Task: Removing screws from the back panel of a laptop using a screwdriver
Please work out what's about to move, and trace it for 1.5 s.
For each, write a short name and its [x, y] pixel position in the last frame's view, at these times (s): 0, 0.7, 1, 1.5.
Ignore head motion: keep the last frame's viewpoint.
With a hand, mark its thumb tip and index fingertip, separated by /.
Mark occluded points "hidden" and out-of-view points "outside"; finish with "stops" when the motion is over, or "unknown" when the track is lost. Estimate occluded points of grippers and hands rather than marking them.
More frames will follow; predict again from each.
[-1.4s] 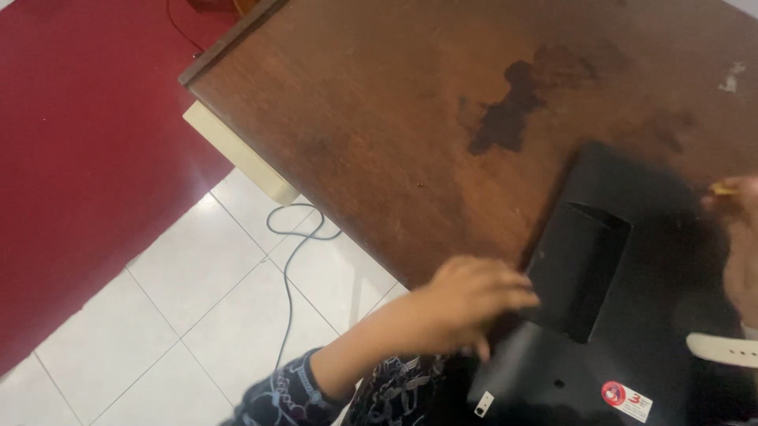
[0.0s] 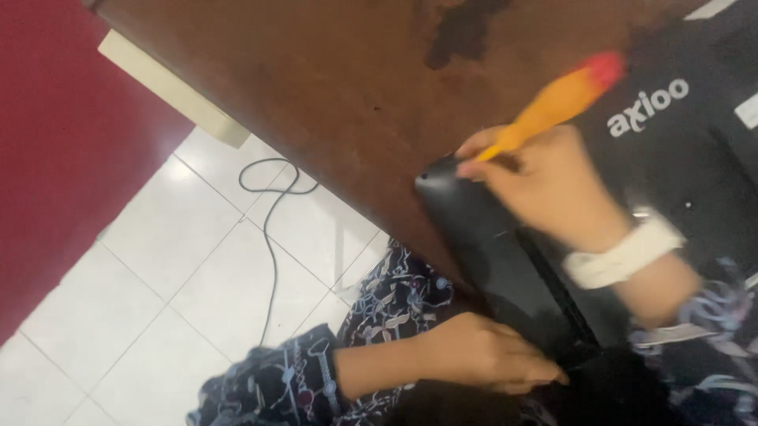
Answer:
black Axioo laptop: [651, 201] [600, 157] stops
orange screwdriver with red cap: [554, 104] [474, 138] [483, 133] [462, 156]
left hand: [538, 387]/[561, 377] [417, 127]/[433, 82] [461, 123]/[496, 81] [496, 151]/[458, 125]
right hand: [462, 167]/[464, 165] [448, 172]/[446, 168] [451, 160]/[450, 164] [455, 177]/[463, 177]

